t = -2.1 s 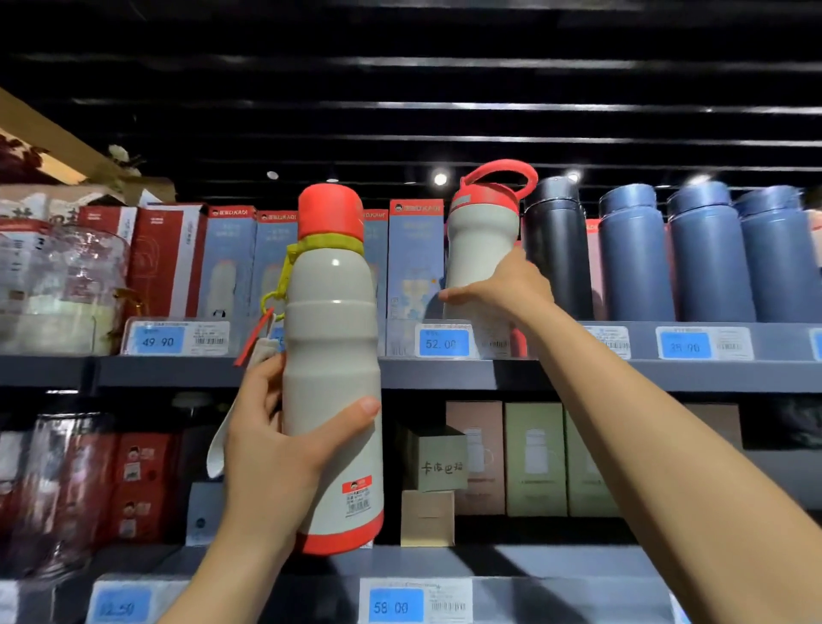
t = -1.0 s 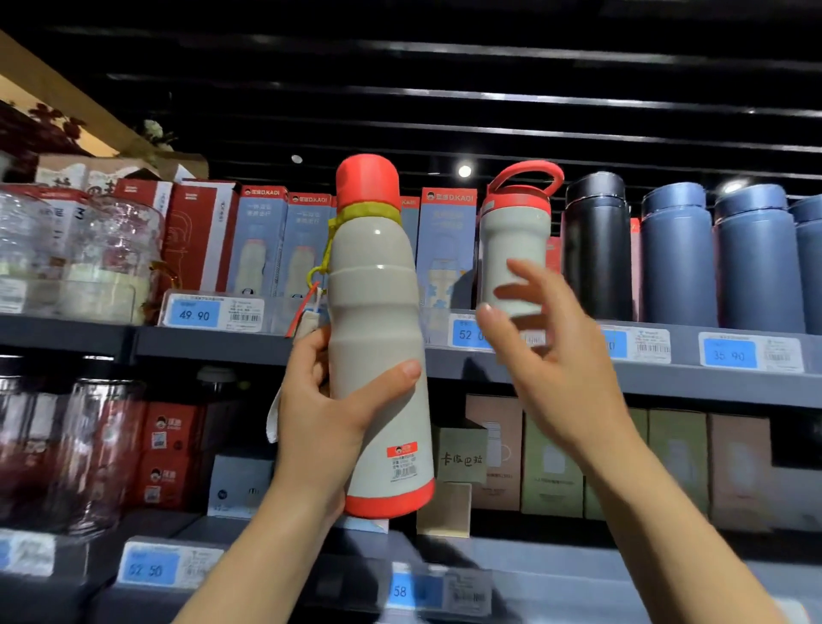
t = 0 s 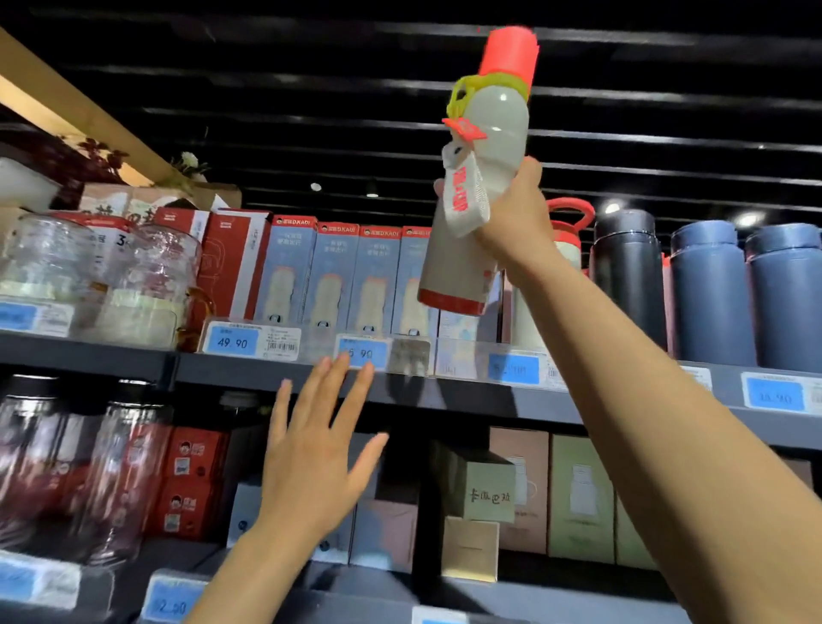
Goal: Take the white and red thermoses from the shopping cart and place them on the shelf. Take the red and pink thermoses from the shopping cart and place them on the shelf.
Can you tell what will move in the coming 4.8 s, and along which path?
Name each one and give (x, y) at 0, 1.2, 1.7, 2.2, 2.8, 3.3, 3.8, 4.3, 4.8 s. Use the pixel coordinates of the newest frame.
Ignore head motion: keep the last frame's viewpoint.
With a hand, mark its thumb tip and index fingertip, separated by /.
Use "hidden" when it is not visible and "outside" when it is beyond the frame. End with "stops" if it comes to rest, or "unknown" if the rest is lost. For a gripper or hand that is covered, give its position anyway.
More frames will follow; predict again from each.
white thermos with red cap and yellow collar: (480, 174) (455, 274) (434, 266) stops
left hand: (381, 421)/(364, 366) (376, 430)/(364, 367) (374, 425)/(365, 365) (331, 604)/(349, 544) unknown
right hand: (446, 182)/(498, 168) (424, 311)/(495, 246) (432, 319)/(474, 259) outside/(428, 560) unknown

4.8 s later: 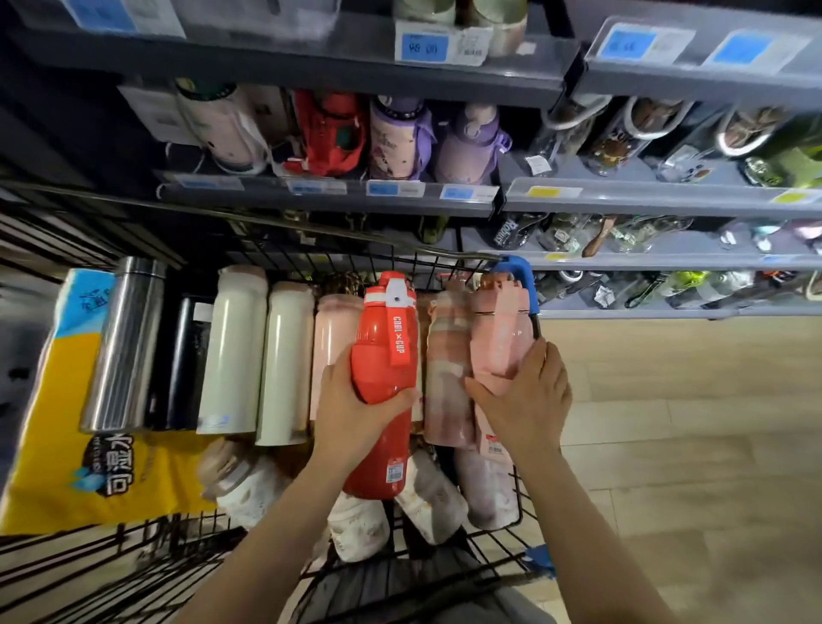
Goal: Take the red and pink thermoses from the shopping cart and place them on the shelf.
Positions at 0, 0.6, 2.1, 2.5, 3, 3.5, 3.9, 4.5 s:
red sports bottle with strap: (383, 383) (356, 418) hidden hidden hidden hidden hidden hidden
pink sports bottle with strap: (501, 363) (496, 359) outside hidden hidden hidden hidden hidden
left hand: (418, 393)/(376, 351) (393, 435)/(348, 378) unknown

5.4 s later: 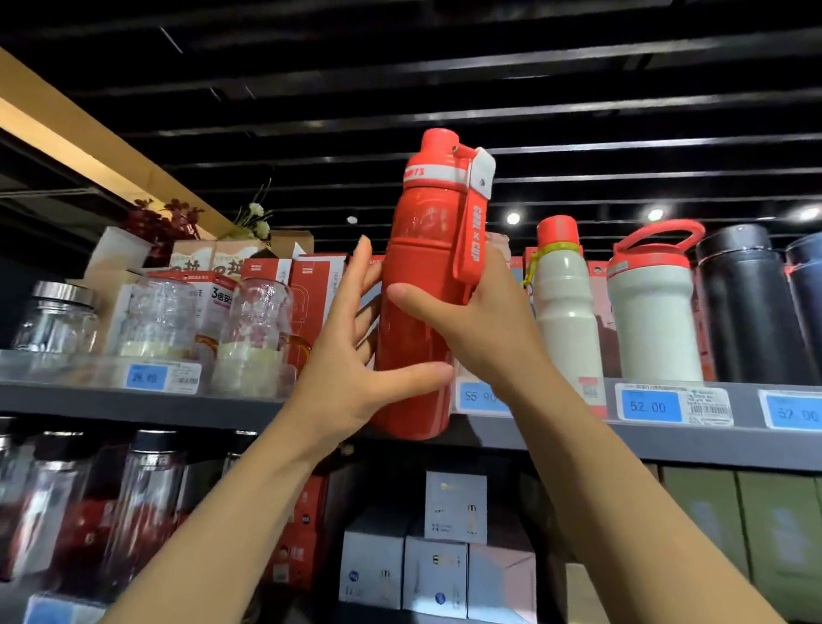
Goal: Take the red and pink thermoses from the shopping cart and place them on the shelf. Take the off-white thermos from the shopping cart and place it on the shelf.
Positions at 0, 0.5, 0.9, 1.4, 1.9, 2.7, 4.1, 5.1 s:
red sports bottle with strap: (426, 286) (401, 236) (406, 310) (400, 308) stops
left hand: (447, 377)/(374, 238) (360, 412)/(350, 355) (355, 418)/(346, 374) (355, 421)/(346, 381) (353, 422)/(349, 383) unknown
right hand: (388, 288)/(429, 246) (371, 230)/(420, 215) (374, 305)/(423, 295) (366, 311)/(421, 293) (379, 319)/(430, 252) unknown

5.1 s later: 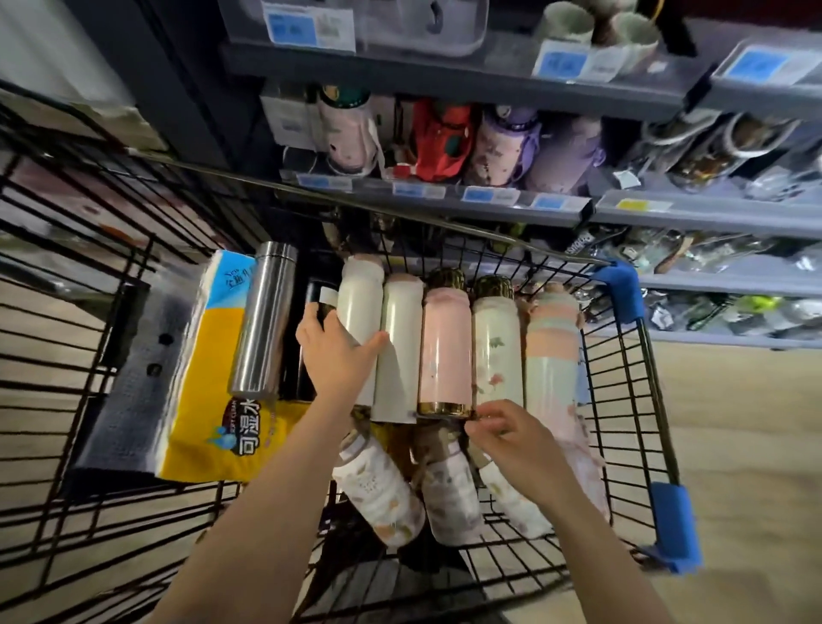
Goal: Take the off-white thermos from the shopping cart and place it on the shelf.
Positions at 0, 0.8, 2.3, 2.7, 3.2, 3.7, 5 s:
off-white thermos with tan lid: (357, 322) (215, 446) outside outside outside outside outside
off-white thermos with tan lid: (399, 347) (389, 342) outside outside outside outside outside
left hand: (384, 331)/(334, 314) (259, 445)/(239, 420) outside/(765, 438) outside outside outside outside
right hand: (467, 422)/(472, 411) (363, 341)/(412, 325) outside outside outside outside outside

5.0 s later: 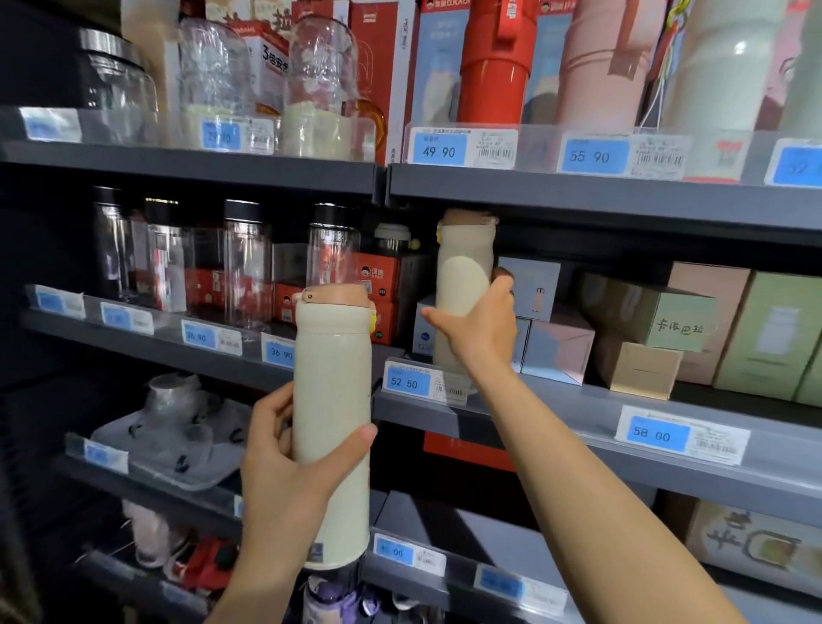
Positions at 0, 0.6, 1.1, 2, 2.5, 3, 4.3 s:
off-white thermos with tan lid: (333, 425) (337, 431) (408, 412) (701, 354) (597, 322) (555, 316) (562, 352)
left hand: (374, 432)/(312, 385) (378, 444)/(317, 386) (464, 437)/(387, 368) (478, 419)/(431, 336) (473, 420)/(424, 369) (473, 416)/(425, 369) outside
right hand: (422, 305)/(491, 280) (410, 301)/(482, 281) (492, 364)/(466, 360) (665, 340)/(685, 341) (573, 309)/(605, 311) (522, 315)/(562, 307) outside

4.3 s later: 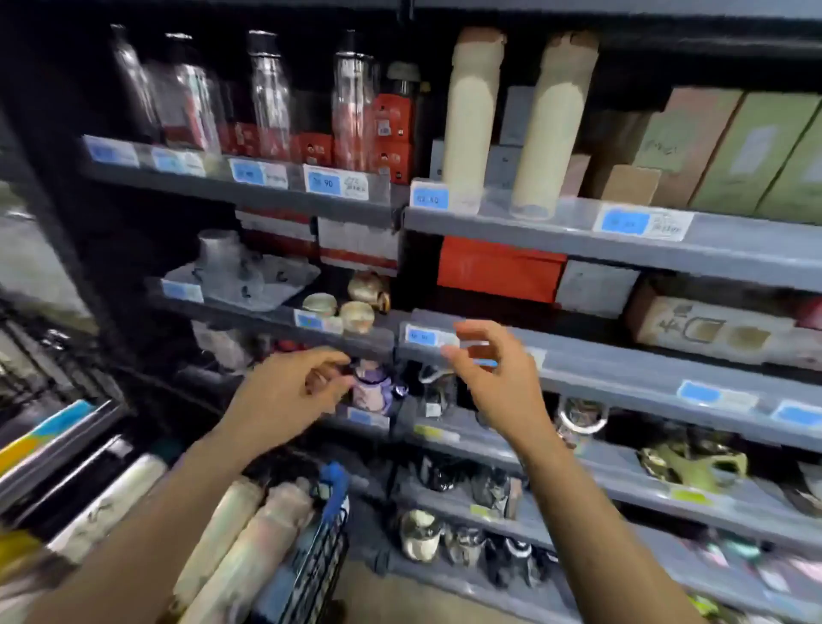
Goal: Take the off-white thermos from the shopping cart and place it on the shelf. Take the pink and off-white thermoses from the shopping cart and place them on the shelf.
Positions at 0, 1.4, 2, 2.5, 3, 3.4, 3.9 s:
pink thermos with gold cap: hidden (161, 513) (171, 512) (118, 512) (16, 525) outside outside
off-white floral thermos with gold cap: hidden (193, 534) (193, 534) (193, 534) (190, 528) (195, 531) (157, 549)
left hand: (356, 382)/(353, 364) (151, 527)/(143, 518) (184, 530)/(163, 497) (127, 526)/(121, 489) (2, 543)/(29, 511) outside/(11, 514) outside
right hand: (445, 347)/(451, 332) (149, 603)/(210, 565) (155, 623)/(216, 575) (179, 557)/(228, 529) (174, 530)/(233, 506) (176, 528)/(241, 506) (126, 554)/(201, 517)

